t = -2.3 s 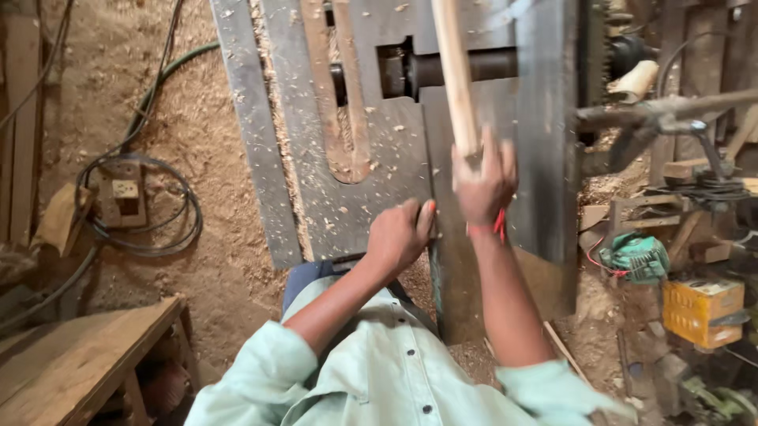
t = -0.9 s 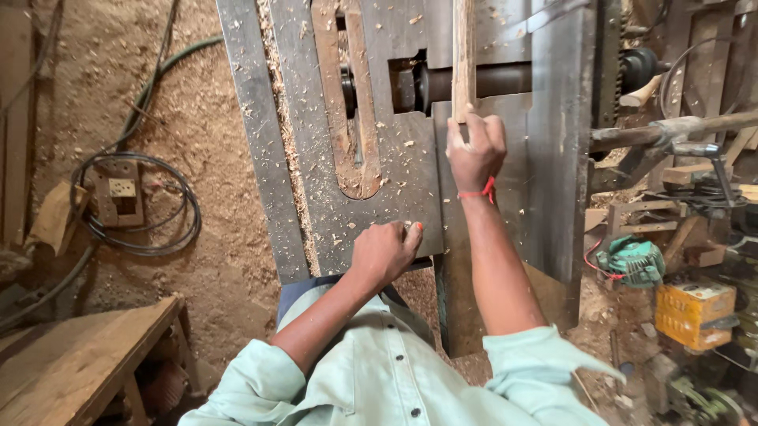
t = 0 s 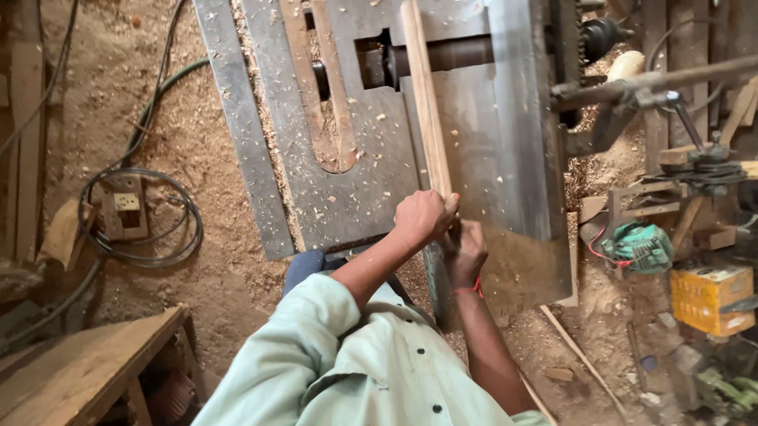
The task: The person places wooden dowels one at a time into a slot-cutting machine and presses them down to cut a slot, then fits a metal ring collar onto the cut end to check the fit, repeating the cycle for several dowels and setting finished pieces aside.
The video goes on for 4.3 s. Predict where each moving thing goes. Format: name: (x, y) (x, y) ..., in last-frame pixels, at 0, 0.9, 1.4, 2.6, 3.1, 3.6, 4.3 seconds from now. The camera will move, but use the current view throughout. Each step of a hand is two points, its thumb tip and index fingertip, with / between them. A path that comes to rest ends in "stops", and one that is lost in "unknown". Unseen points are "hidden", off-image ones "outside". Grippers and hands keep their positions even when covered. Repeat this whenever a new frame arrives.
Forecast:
long pale wooden dowel: (428, 112) (432, 125) (426, 96) (425, 121) (422, 23) (432, 119) (424, 52)
left hand: (457, 199)/(434, 214) (466, 205)/(436, 212) (454, 186)/(429, 206) (455, 202)/(440, 211) (402, 192)/(387, 209) (467, 199)/(447, 208) (417, 189)/(403, 196)
right hand: (444, 226)/(450, 221) (442, 231)/(463, 218) (442, 209)/(447, 199) (449, 228)/(455, 218) (421, 90)/(436, 70) (446, 219)/(462, 215) (429, 136)/(441, 123)

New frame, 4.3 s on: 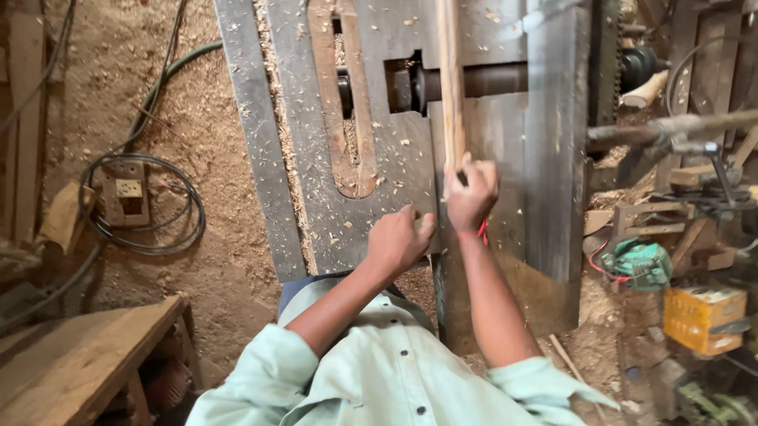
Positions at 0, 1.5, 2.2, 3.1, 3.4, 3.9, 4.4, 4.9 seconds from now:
long pale wooden dowel: (451, 77) (455, 58) (451, 149) (465, 79) (451, 149) (449, 114) (462, 72) (442, 155)
left hand: (432, 217)/(416, 220) (412, 214)/(392, 235) (471, 228)/(450, 232) (434, 210)/(415, 221) (477, 232)/(448, 235) (450, 224)/(424, 238) (438, 202)/(413, 219) (467, 231)/(444, 236)
right hand: (449, 162)/(463, 152) (445, 124)/(457, 112) (463, 266)/(474, 255) (464, 171)/(493, 153) (454, 253)/(470, 250) (454, 216)/(458, 211) (462, 165)/(488, 150) (460, 267)/(466, 260)

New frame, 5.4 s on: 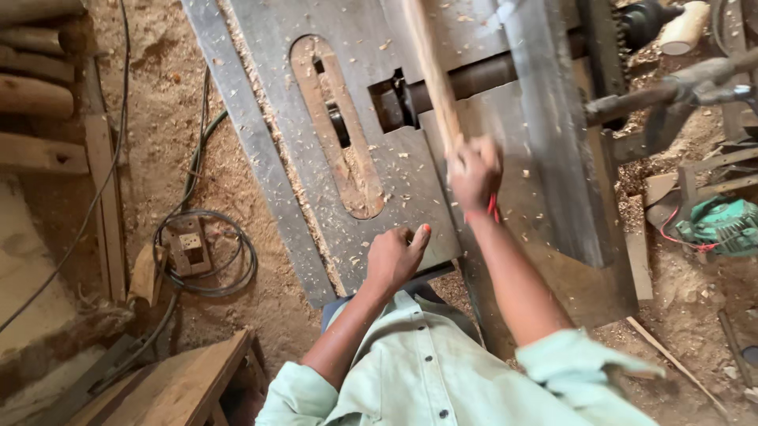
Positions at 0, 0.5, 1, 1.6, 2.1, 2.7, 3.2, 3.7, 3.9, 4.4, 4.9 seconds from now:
long pale wooden dowel: (435, 73) (451, 147) (445, 136) (444, 94) (453, 154) (435, 63) (453, 154) (437, 80) (437, 63) (455, 151) (442, 95)
left hand: (429, 226)/(411, 248) (497, 222)/(470, 239) (478, 222)/(455, 243) (452, 210)/(432, 228) (489, 233)/(474, 236) (434, 215)/(422, 227) (495, 231)/(479, 238) (442, 219)/(430, 240) (436, 214)/(423, 235) (498, 233)/(477, 241) (444, 225)/(426, 248)
right hand: (450, 137)/(451, 145) (479, 245)/(492, 239) (474, 239)/(480, 233) (467, 183)/(490, 165) (484, 266)/(493, 253) (450, 133)/(460, 113) (487, 265)/(494, 255) (450, 163)/(455, 153) (445, 128)/(458, 112) (482, 266)/(500, 260) (456, 174)/(461, 164)

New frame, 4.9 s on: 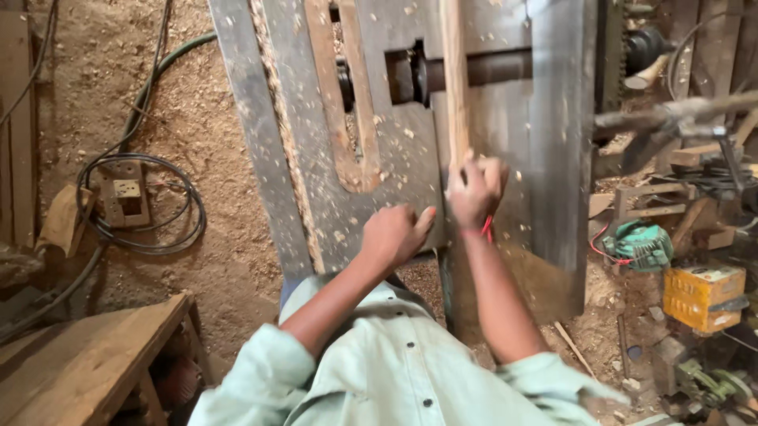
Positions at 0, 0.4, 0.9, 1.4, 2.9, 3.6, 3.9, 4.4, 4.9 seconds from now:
long pale wooden dowel: (456, 77) (419, 83) (398, 263) (287, 326) outside outside outside outside outside
left hand: (434, 212)/(410, 232) (413, 150)/(437, 171) (434, 319)/(429, 304) (218, 352)/(233, 334) outside outside outside outside outside
right hand: (453, 162)/(461, 153) (419, 206)/(431, 210) (460, 350)/(452, 331) (372, 337)/(374, 322) outside outside outside outside outside

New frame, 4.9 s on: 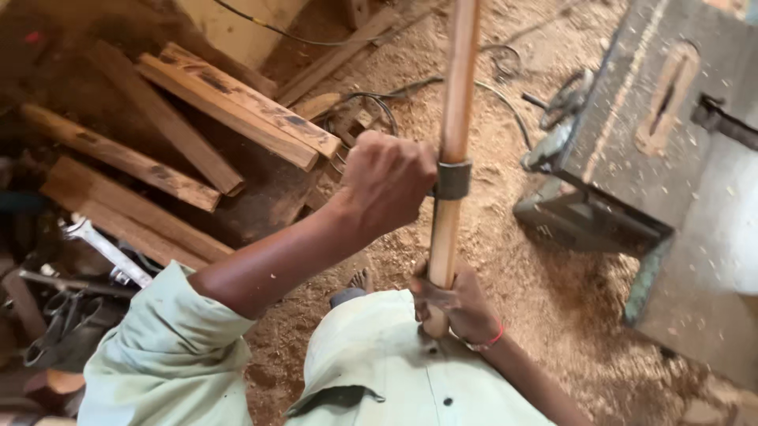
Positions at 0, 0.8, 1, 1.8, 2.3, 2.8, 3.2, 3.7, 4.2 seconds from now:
long pale wooden dowel: (454, 172) (441, 178) (458, 189) (451, 204) (437, 200) (456, 193) (438, 200) (409, 190) (473, 294)
grey metal ring collar (tool head): (449, 180) (444, 199) (453, 211) (445, 223) (436, 217) (451, 220) (434, 219) (413, 208) (233, 153)
left hand: (409, 157)/(400, 171) (406, 189)/(394, 198) (415, 189)/(408, 193) (412, 204)/(402, 209) (399, 205)/(391, 212) (410, 206)/(401, 216) (403, 209)/(393, 214) (385, 217)/(384, 204) (262, 169)/(219, 160)
right hand: (420, 281)/(422, 276) (408, 296)/(416, 291) (424, 300)/(422, 295) (406, 326)/(415, 307) (404, 305)/(409, 294) (405, 278)/(415, 275) (399, 282)/(409, 275) (449, 289)/(428, 281) (488, 344)/(495, 335)

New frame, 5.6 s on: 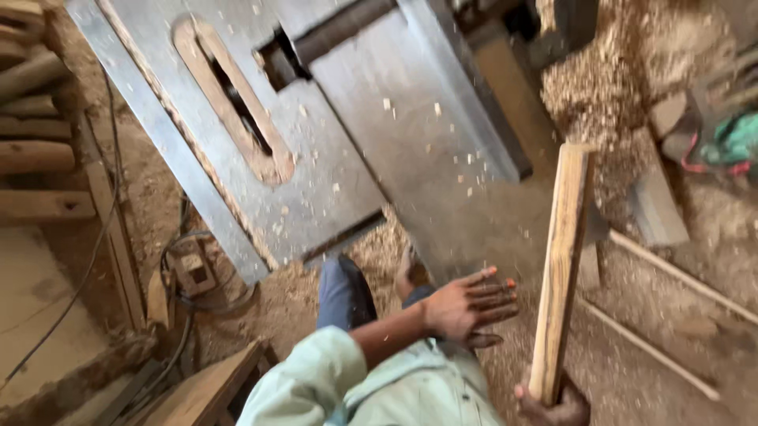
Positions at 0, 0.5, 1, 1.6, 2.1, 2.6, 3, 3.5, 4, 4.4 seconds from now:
long pale wooden dowel: (559, 278) (544, 208) (382, 83) (379, 86) (385, 86) (342, 13) (372, 75) (376, 91) (344, 14) (373, 85)
left hand: (506, 327)/(507, 278) (509, 287)/(496, 266) (415, 140)/(421, 140) (409, 139)/(425, 151) (425, 153)/(420, 183) (363, 125)/(368, 141) (426, 140)/(415, 154) (427, 161)/(425, 182) (364, 141)/(361, 170) (432, 159)/(428, 179)
right hand: (524, 392)/(532, 376) (503, 340)/(513, 315) (434, 178)/(427, 159) (430, 192)/(426, 162) (434, 208)/(432, 174) (369, 90)/(365, 45) (422, 187)/(433, 160) (433, 205)/(434, 190) (375, 94)/(381, 74) (426, 197)/(434, 179)

